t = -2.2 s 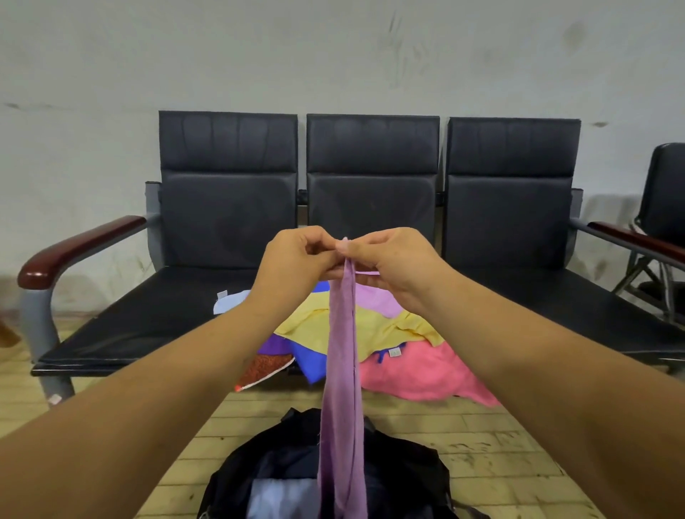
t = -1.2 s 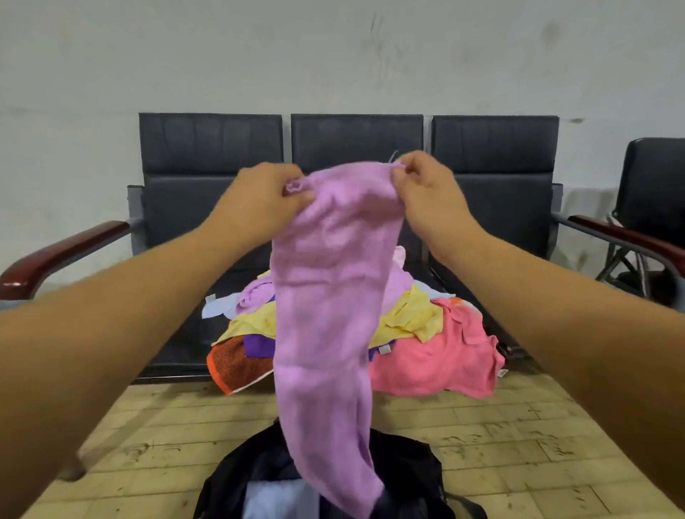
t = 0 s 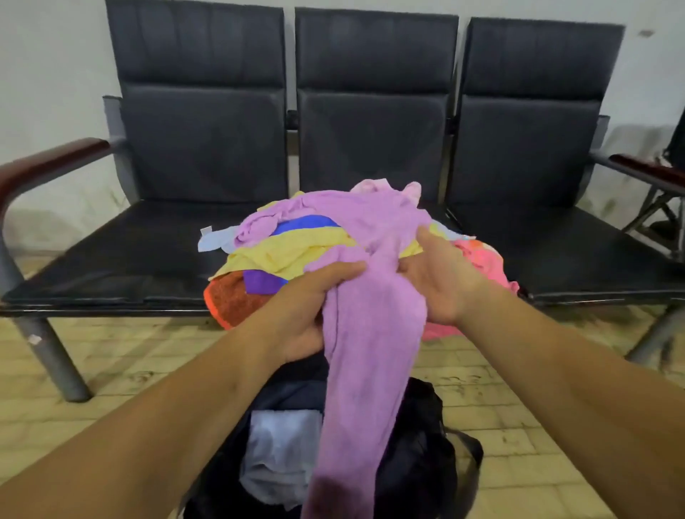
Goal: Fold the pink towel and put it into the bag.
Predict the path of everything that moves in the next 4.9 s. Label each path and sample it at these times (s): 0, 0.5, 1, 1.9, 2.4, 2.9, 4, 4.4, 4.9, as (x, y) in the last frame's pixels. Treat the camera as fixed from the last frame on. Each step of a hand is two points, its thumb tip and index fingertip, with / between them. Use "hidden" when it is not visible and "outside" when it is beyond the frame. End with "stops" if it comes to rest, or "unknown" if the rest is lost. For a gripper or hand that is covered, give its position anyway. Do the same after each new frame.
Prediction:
pink towel: (366, 364) (350, 308) (392, 326) (399, 314) (378, 328) (367, 323) (397, 328) (378, 325) (390, 316)
left hand: (368, 269)/(383, 267) (339, 256)/(347, 262) (343, 255)/(362, 253) (351, 255)/(360, 255) (328, 259)/(312, 252) (324, 263)/(321, 254) (367, 303)/(376, 286) (340, 245)/(359, 239) (322, 234)/(376, 267)
right hand: (408, 229)/(363, 253) (382, 253)/(358, 251) (429, 237)/(409, 233) (425, 242)/(411, 247) (417, 261)/(423, 261) (421, 280)/(412, 258) (421, 227)/(400, 221) (428, 239)/(380, 267) (413, 236)/(385, 225)

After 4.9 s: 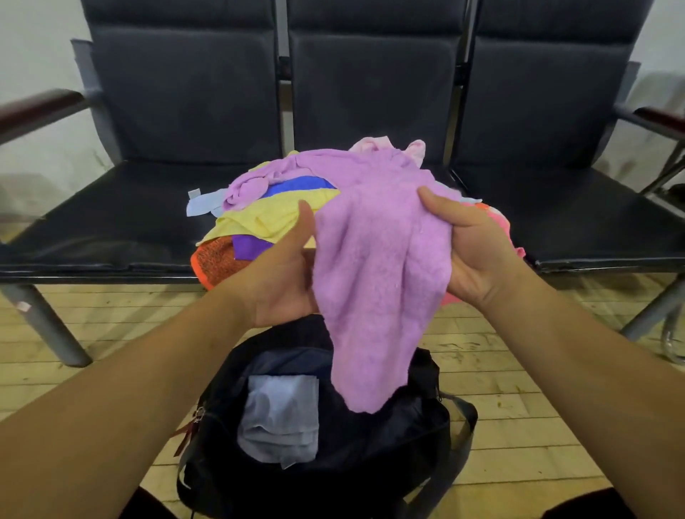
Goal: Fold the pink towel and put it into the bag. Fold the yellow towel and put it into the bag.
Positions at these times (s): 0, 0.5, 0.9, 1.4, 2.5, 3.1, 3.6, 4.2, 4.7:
pink towel: (380, 284) (368, 270) (364, 274) (354, 259) (343, 405) (350, 407) (356, 394) stops
yellow towel: (273, 215) (273, 215) (273, 215) (273, 215) (273, 215) (273, 215) (273, 215) (297, 198) (282, 176)
left hand: (304, 192)/(368, 230) (329, 200)/(352, 203) (326, 223)/(341, 230) (315, 208)/(323, 211) (325, 382)/(311, 361) (319, 414)/(315, 408) (313, 353)/(312, 357) (292, 225)/(282, 201) (270, 165)/(269, 177)
right hand: (409, 194)/(378, 183) (431, 186)/(377, 214) (402, 222)/(386, 224) (397, 211)/(399, 222) (367, 393)/(364, 394) (376, 410)/(381, 406) (372, 360)/(377, 370) (326, 232)/(341, 217) (344, 200)/(349, 197)

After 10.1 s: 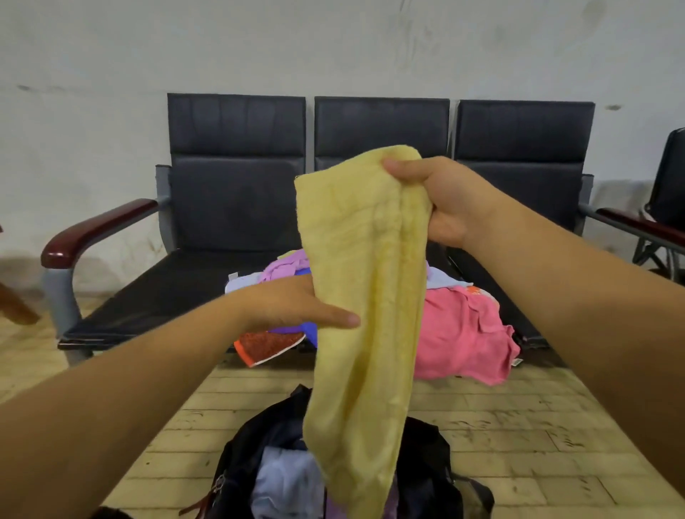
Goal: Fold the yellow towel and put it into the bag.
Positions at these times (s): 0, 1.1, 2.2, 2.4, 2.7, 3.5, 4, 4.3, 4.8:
yellow towel: (364, 316) (371, 364) (381, 355) (383, 356) (370, 369) (360, 359) (366, 350) (383, 383) (356, 358)
left hand: (359, 318)/(367, 296) (357, 334)/(368, 349) (340, 317)/(348, 313) (336, 305)/(336, 305) (336, 305)/(328, 282) (313, 305)/(315, 291) (341, 316)/(343, 316) (361, 357)/(376, 346) (331, 293)/(340, 299)
right hand: (381, 176)/(370, 182) (386, 279)/(369, 279) (403, 306)/(390, 298) (406, 313)/(401, 304) (406, 319)/(398, 309) (399, 321)/(400, 311) (396, 281)/(406, 289) (411, 288)/(397, 283) (391, 312)/(362, 331)

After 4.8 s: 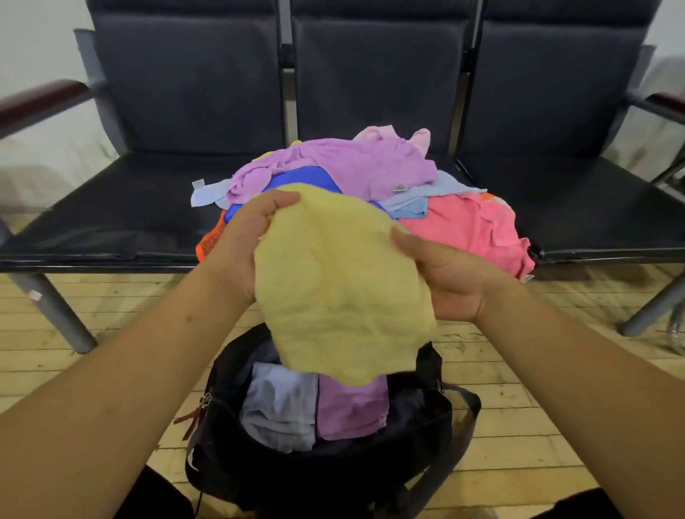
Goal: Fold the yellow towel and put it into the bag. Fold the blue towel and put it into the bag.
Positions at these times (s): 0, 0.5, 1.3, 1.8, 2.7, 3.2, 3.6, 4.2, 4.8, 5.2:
yellow towel: (342, 284) (382, 263) (361, 257) (365, 249) (343, 383) (350, 394) (348, 394) (349, 401) stops
blue towel: (305, 179) (305, 179) (305, 179) (305, 179) (305, 179) (305, 179) (305, 179) (305, 179) (269, 172) (284, 108)
left hand: (306, 196)/(321, 205) (348, 229)/(360, 226) (325, 225)/(328, 221) (332, 214)/(333, 207) (327, 362)/(309, 347) (324, 398)/(308, 374) (316, 394)/(313, 387) (307, 200)/(307, 188) (284, 191)/(286, 192) (293, 97)/(285, 109)
right hand: (392, 220)/(351, 248) (411, 196)/(390, 193) (406, 227)/(399, 216) (423, 200)/(414, 197) (362, 371)/(364, 360) (377, 398)/(386, 379) (378, 395)/(385, 393) (362, 207)/(366, 204) (375, 187)/(371, 191) (374, 61)/(375, 67)

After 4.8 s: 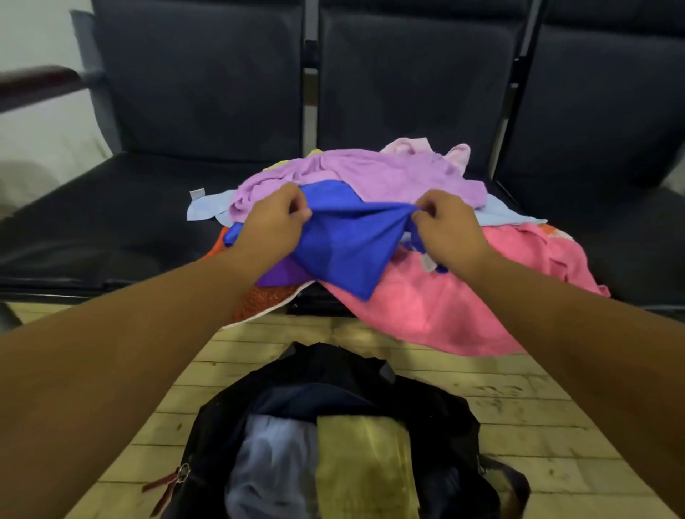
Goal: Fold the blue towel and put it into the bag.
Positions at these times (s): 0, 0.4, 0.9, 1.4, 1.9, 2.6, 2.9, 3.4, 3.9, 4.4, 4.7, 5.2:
blue towel: (345, 233) (388, 182) (416, 398) (377, 369) (394, 366) (381, 333) (384, 335) (379, 366) (403, 385) (363, 421) (396, 394) (395, 394)
left hand: (303, 212)/(304, 214) (341, 74)/(326, 92) (371, 324)/(373, 331) (348, 300)/(356, 299) (281, 255)/(283, 265) (242, 222)/(250, 236) (248, 227)/(256, 240) (285, 257)/(299, 257) (387, 314)/(391, 327) (395, 315)/(385, 332) (396, 376)/(380, 383) (338, 300)/(319, 316)
right hand: (421, 214)/(415, 219) (488, 15)/(500, 20) (453, 355)/(466, 330) (488, 280)/(491, 300) (512, 308)/(522, 316) (547, 256)/(533, 251) (557, 254)/(575, 255) (548, 259)/(534, 240) (447, 294)/(431, 293) (395, 329)/(378, 318) (432, 301)/(424, 320) (491, 290)/(503, 314)

